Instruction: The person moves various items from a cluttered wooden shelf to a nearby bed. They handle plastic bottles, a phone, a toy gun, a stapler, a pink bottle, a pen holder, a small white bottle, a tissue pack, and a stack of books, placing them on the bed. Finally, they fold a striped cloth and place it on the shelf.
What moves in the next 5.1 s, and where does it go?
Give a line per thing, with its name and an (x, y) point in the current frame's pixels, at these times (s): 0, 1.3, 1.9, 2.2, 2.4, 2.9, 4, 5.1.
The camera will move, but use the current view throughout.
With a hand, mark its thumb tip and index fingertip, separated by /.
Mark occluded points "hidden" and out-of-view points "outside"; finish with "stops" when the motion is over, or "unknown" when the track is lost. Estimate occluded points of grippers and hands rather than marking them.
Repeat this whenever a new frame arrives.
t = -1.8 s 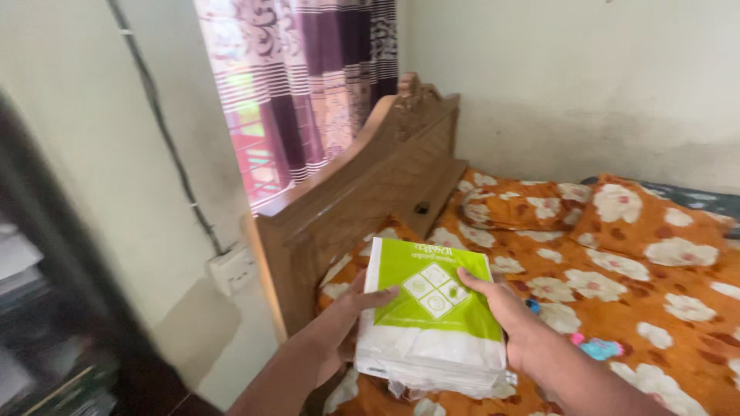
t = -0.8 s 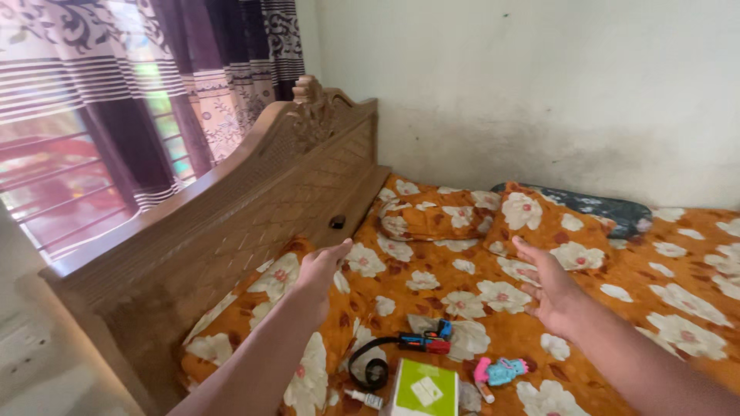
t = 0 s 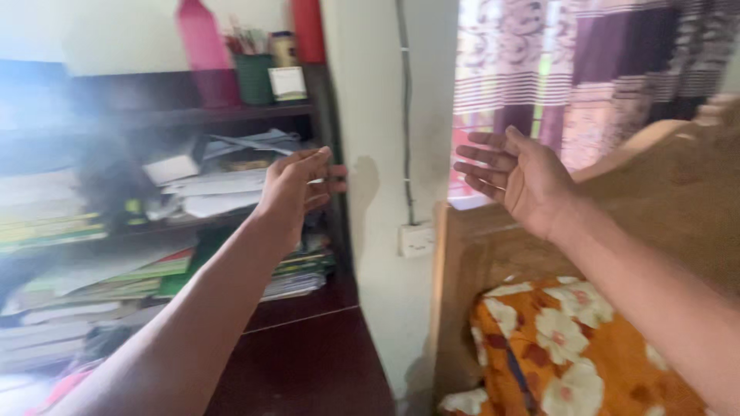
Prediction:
left hand: (323, 152)/(327, 155) outside outside outside outside outside outside outside
right hand: (512, 132)/(474, 141) outside outside/(7, 45) outside outside outside outside/(5, 63) outside/(14, 100)

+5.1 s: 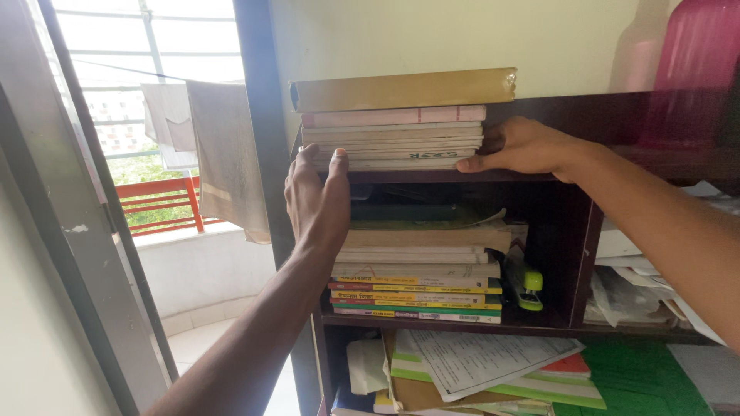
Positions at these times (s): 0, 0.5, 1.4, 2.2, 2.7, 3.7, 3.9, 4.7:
stack of books with black diary: (397, 120) (399, 122) (403, 130) (423, 131) (412, 136) (434, 230) (457, 314) outside
left hand: (340, 155)/(311, 147) (324, 145)/(309, 147) (306, 139)/(312, 146) (281, 77)/(323, 129) (284, 82)/(312, 124) (261, 197)/(296, 204) (265, 291)/(317, 291) outside
right hand: (460, 174)/(471, 152) (454, 172)/(487, 161) (455, 186)/(459, 163) (560, 88)/(491, 138) (541, 66)/(464, 128) (600, 203)/(525, 216) (672, 314)/(573, 311) unknown

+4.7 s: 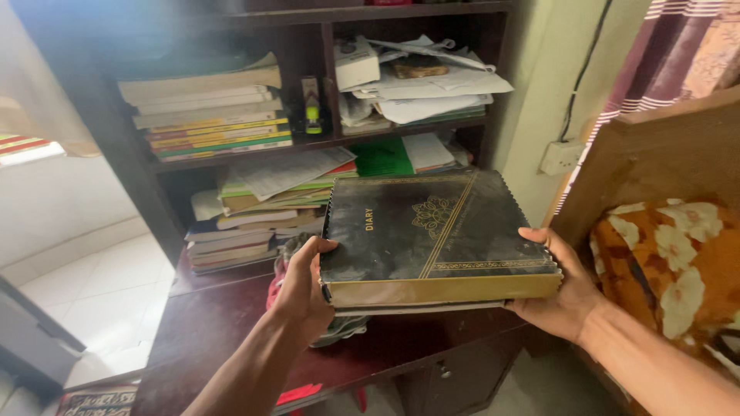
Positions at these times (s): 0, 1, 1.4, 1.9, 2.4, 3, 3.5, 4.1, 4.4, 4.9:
stack of books with black diary: (431, 240) (480, 248) (467, 246) (466, 237) (466, 240) (466, 235) (462, 245) (468, 236) stops
red and grey striped cloth: (295, 283) (295, 283) (295, 283) (295, 283) (295, 283) (295, 283) (295, 283) (302, 297) (315, 287) (340, 218)
left hand: (328, 244)/(352, 241) (433, 242)/(446, 245) (429, 241)/(437, 245) (427, 228)/(427, 234) (427, 237)/(425, 230) (440, 244)/(429, 236) (417, 248)/(408, 247) (326, 333)/(290, 301) (298, 311)/(287, 286) (299, 185)/(306, 194)
right hand: (528, 232)/(504, 246) (549, 223)/(539, 235) (533, 222)/(525, 236) (523, 202)/(515, 221) (530, 212)/(518, 227) (536, 217)/(523, 229) (536, 213)/(523, 230) (459, 221)/(443, 209) (391, 236)/(372, 249) (351, 229)/(344, 222)

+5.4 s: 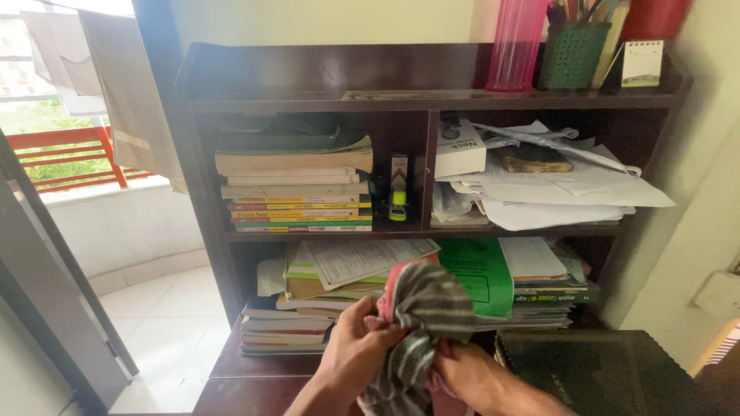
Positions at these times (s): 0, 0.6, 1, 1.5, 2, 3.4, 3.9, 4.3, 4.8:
red and grey striped cloth: (419, 329) (348, 358) stops
pink plastic bottle: (517, 42) (517, 42) (517, 42) outside outside outside (467, 174) (343, 314) outside
left hand: (395, 330)/(395, 316) (444, 196)/(442, 194) (513, 47)/(501, 42) (506, 41)/(473, 31) (515, 43)/(490, 32) (593, 40)/(560, 34) (482, 230)/(455, 186) (371, 349)/(326, 283) outside/(213, 412)
right hand: (429, 355)/(429, 349) (571, 176)/(545, 181) (600, 63)/(583, 57) (542, 24)/(539, 4) (530, 33)/(520, 26) outside (472, 178)/(461, 127) (344, 355)/(328, 274) outside/(218, 413)

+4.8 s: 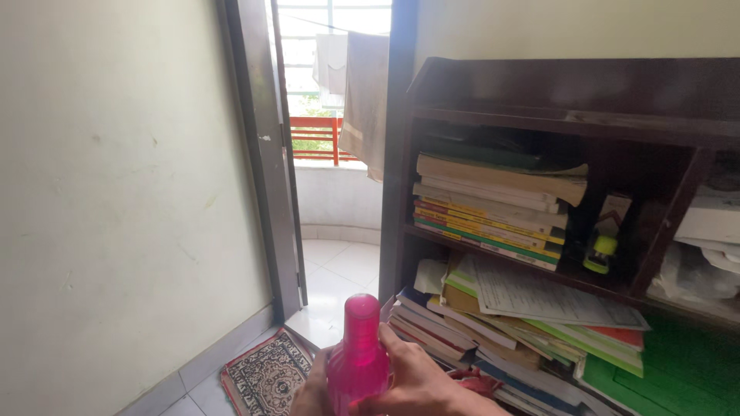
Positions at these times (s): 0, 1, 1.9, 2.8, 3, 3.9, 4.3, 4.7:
pink plastic bottle: (360, 364) (319, 348) hidden hidden hidden hidden hidden (326, 288)
left hand: (352, 372)/(345, 342) (338, 348)/(333, 343) outside outside outside outside/(640, 349) outside/(557, 408) outside
right hand: (359, 400)/(350, 333) (347, 371)/(338, 329) outside outside outside (651, 403)/(702, 378) outside outside

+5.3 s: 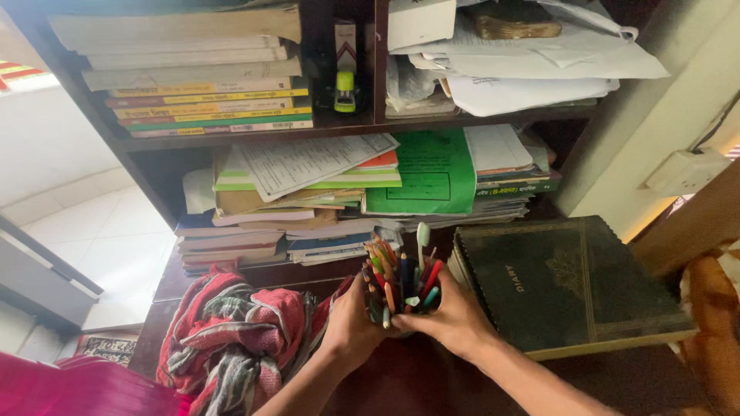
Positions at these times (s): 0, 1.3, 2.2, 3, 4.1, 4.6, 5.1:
green pen holder with pencils: (402, 298) hidden hidden (369, 288) stops
yellow lotion bottle with blue cap: outside outside outside outside (279, 363) (306, 367) (320, 358)
small desk calendar: outside outside outside outside (365, 383) (376, 371) hidden
left hand: (405, 320)/(381, 278) outside outside outside (284, 372)/(272, 339) (313, 381)/(287, 352) (314, 359)/(295, 337)
right hand: (396, 322)/(417, 265) outside outside outside (372, 370)/(379, 356) (388, 365)/(391, 363) unknown

